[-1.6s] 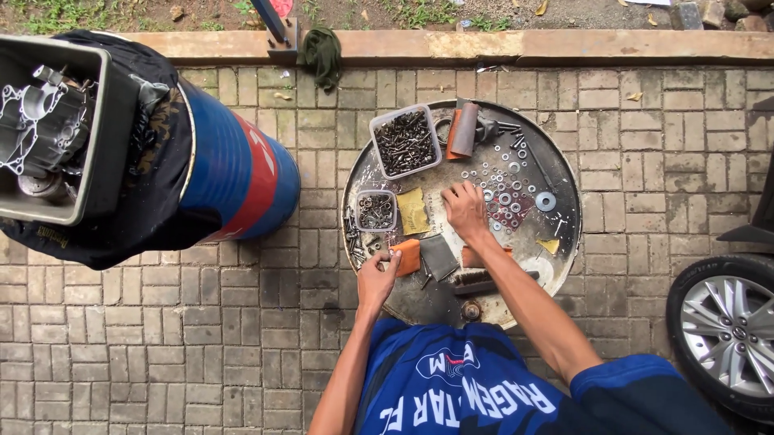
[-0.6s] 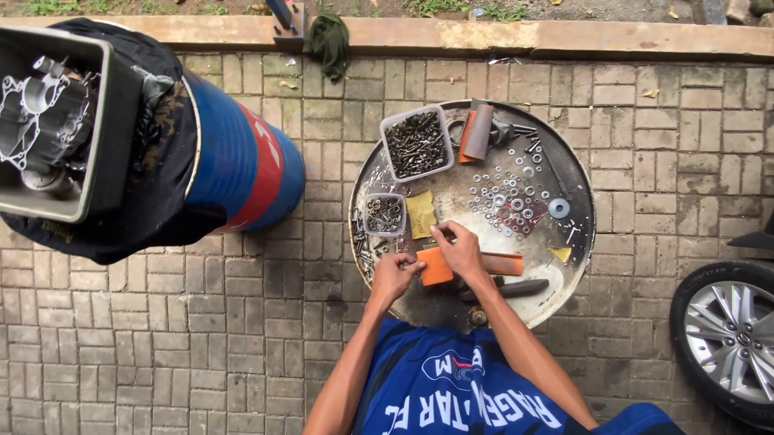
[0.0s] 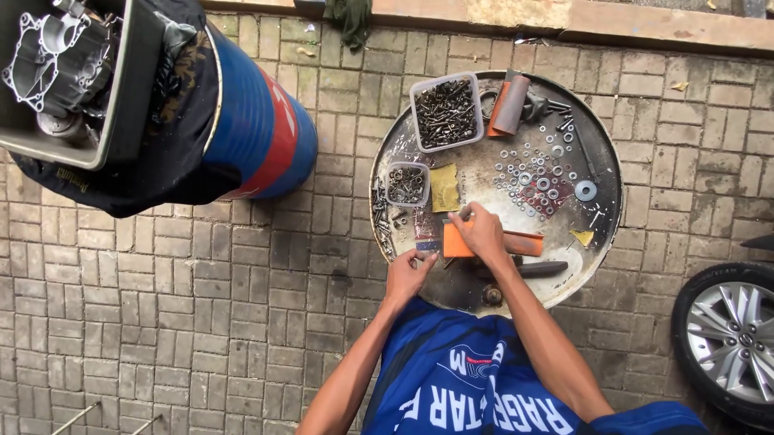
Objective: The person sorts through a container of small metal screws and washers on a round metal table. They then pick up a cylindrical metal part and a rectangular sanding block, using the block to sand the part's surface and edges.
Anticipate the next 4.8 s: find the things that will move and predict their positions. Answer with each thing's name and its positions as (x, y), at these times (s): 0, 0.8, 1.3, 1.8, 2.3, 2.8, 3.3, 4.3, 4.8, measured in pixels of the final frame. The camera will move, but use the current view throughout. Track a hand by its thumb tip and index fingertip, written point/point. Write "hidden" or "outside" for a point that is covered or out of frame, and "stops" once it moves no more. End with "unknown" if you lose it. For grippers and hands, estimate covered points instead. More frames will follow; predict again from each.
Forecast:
small orange sandpaper piece: (457, 240) (466, 206) stops
curled gray and orange sandpaper bundle: (509, 105) (509, 100) (625, 78) (619, 67) (586, 59) (487, 85) stops
left hand: (436, 257)/(429, 263) (451, 242)/(436, 243) stops
right hand: (448, 218)/(460, 221) (500, 118)/(527, 98) (612, 77)/(630, 73) (622, 70)/(638, 54) (589, 67)/(608, 51) (592, 119)/(592, 115) (497, 161)/(498, 123) (538, 127)/(539, 123) (538, 124)/(541, 120)

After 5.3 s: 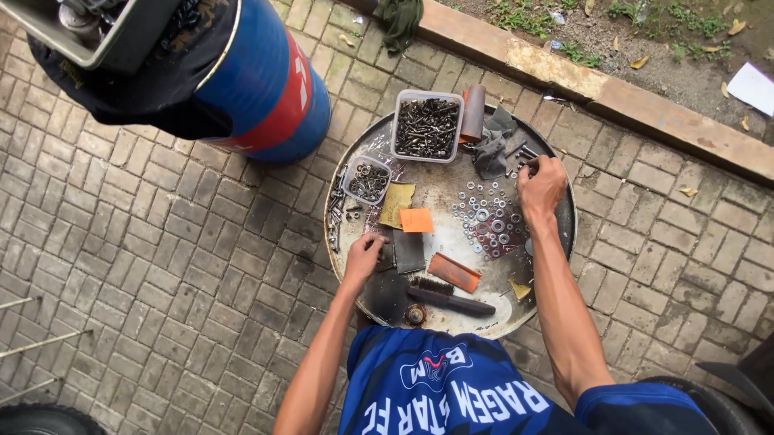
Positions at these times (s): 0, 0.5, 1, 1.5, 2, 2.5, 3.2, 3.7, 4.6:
small orange sandpaper piece: (416, 220) (416, 220) (427, 203) stops
dark gray rectangular sanding sheet: (409, 250) (409, 250) (407, 251) (415, 260) (433, 264) (428, 275) (386, 238) (397, 229) (410, 257)
cylindrical metal part: (382, 254) (382, 271) (373, 278) (383, 280) (390, 291) (387, 283) (353, 247) (348, 246) (347, 271)
left hand: (382, 241)/(387, 243) (368, 261)/(380, 249) (366, 278)/(367, 265) (377, 280)/(377, 271) (384, 289)/(386, 282) (377, 280)/(384, 275) (350, 233)/(356, 241) (349, 232)/(351, 244) (347, 259)/(345, 269)
right hand: (525, 171)/(530, 169) (426, 223)/(421, 215) (409, 256)/(417, 226) (423, 257)/(433, 249) (447, 263)/(446, 255) (441, 275)/(439, 263) (361, 253)/(358, 238) (366, 256)/(354, 247) (370, 295)/(366, 276)

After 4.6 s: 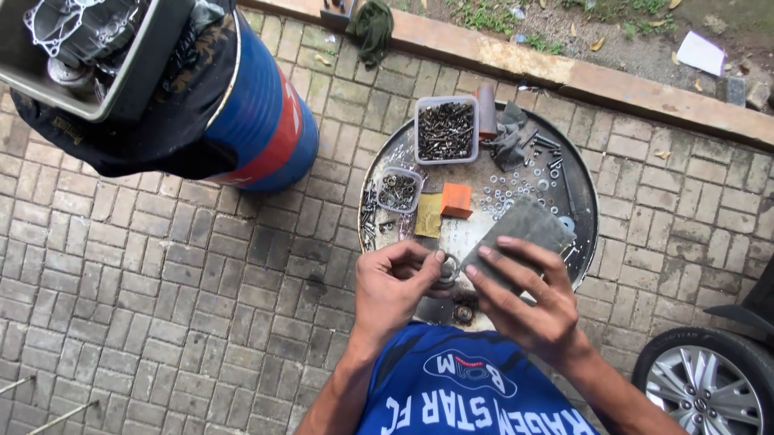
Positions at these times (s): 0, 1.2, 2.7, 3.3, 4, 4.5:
dark gray rectangular sanding sheet: (516, 242) (518, 246) (514, 250) (505, 264) (514, 244) (515, 247)
cylindrical metal part: (446, 268) (449, 274) (452, 276) (448, 275) (463, 262) (461, 273)
left hand: (446, 257)/(442, 268) (448, 261)/(447, 270) (451, 263)/(447, 275) (449, 268)/(447, 280) (463, 248)/(466, 252) (461, 253)/(467, 262)
right hand: (475, 287)/(473, 269) (479, 288)/(477, 275) (475, 297)/(470, 282) (474, 319)/(460, 302) (492, 269)/(499, 254) (478, 284)/(475, 277)

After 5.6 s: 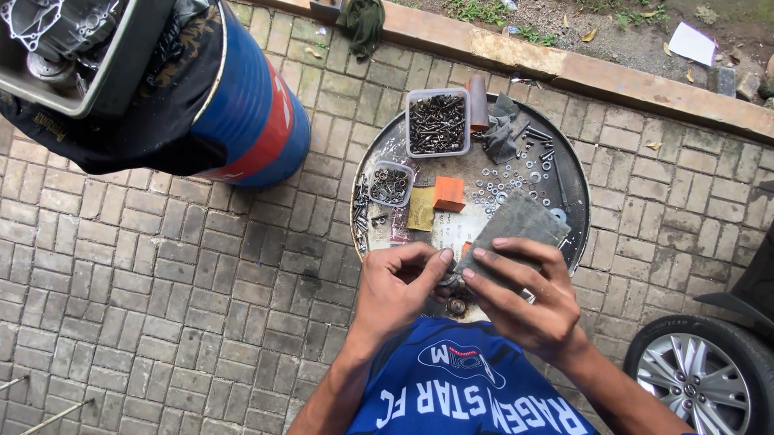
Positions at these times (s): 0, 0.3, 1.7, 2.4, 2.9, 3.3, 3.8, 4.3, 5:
dark gray rectangular sanding sheet: (513, 238) (505, 252) (500, 254) (467, 286) (465, 286) (493, 259) (484, 258) (493, 263) (493, 282)
cylindrical metal part: (449, 278) (446, 278) (441, 256) (427, 253) (429, 251) (438, 266) (442, 269) (445, 272) (448, 275)
left hand: (451, 254)/(450, 274) (452, 257)/(449, 278) (439, 240)/(445, 252) (446, 246)/(445, 249) (448, 246)/(449, 247) (444, 245)/(452, 264) (451, 248)/(455, 260) (451, 247)/(460, 261) (453, 250)/(453, 277)
right hand: (469, 285)/(466, 275) (467, 296)/(459, 288) (515, 248)/(530, 213) (473, 355)/(472, 271) (466, 317)/(444, 287) (464, 296)/(461, 269) (460, 294)/(460, 269) (473, 289)/(463, 273) (477, 305)/(466, 292)

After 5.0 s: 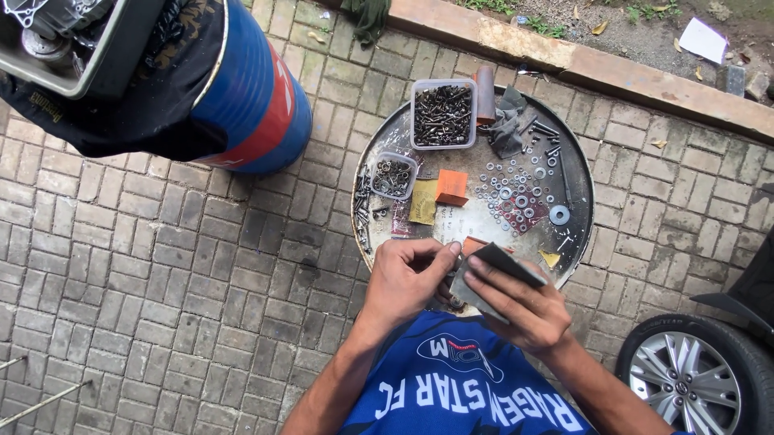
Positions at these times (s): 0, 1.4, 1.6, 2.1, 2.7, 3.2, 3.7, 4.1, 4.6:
dark gray rectangular sanding sheet: (496, 282) (494, 291) (492, 290) (491, 293) (539, 240) (502, 283) (501, 286) (496, 294) (502, 296)
left hand: (456, 248)/(455, 275) (463, 246)/(456, 278) (461, 244)/(454, 275) (462, 250)/(450, 285) (457, 248)/(456, 283) (460, 252)/(456, 281) (458, 253)/(448, 287) (460, 256)/(457, 287) (460, 262)/(454, 294)
right hand: (479, 304)/(468, 290) (472, 316)/(464, 292) (470, 318)/(464, 290) (464, 316)/(462, 297) (502, 262)/(497, 251) (470, 303)/(468, 285) (464, 301)/(467, 290) (462, 311)/(463, 299) (477, 318)/(469, 298)

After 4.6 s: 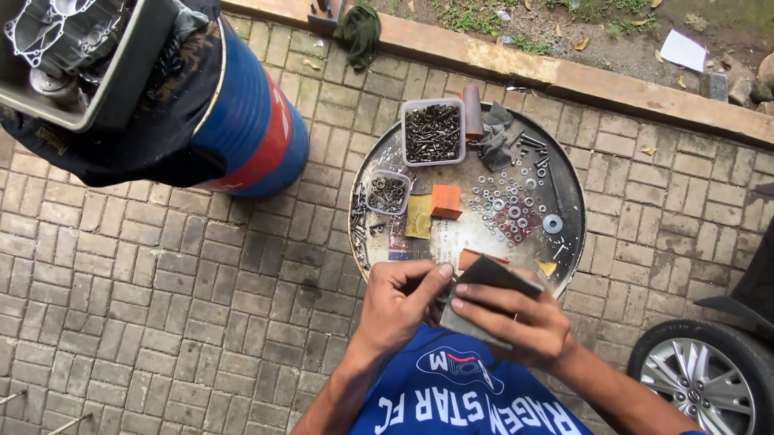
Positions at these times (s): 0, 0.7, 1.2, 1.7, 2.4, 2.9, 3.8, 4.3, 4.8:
dark gray rectangular sanding sheet: (490, 301) (504, 270) (492, 250) (475, 240) (504, 280) (574, 352) outside outside (665, 431)
cylindrical metal part: (445, 288) (449, 290) (452, 277) (441, 253) (472, 288) (503, 341) (576, 422) (594, 422) (590, 428)
left hand: (448, 271)/(444, 302) (448, 269)/(449, 301) (453, 255)/(451, 294) (435, 244)/(444, 257) (476, 317)/(466, 271) (505, 361)/(498, 313) outside/(564, 386) outside/(583, 388) outside/(578, 390)
right hand: (467, 324)/(458, 305) (491, 302)/(470, 286) (470, 262)/(472, 246) (449, 246)/(460, 230) (484, 289)/(494, 270) (542, 387)/(545, 362) outside outside outside

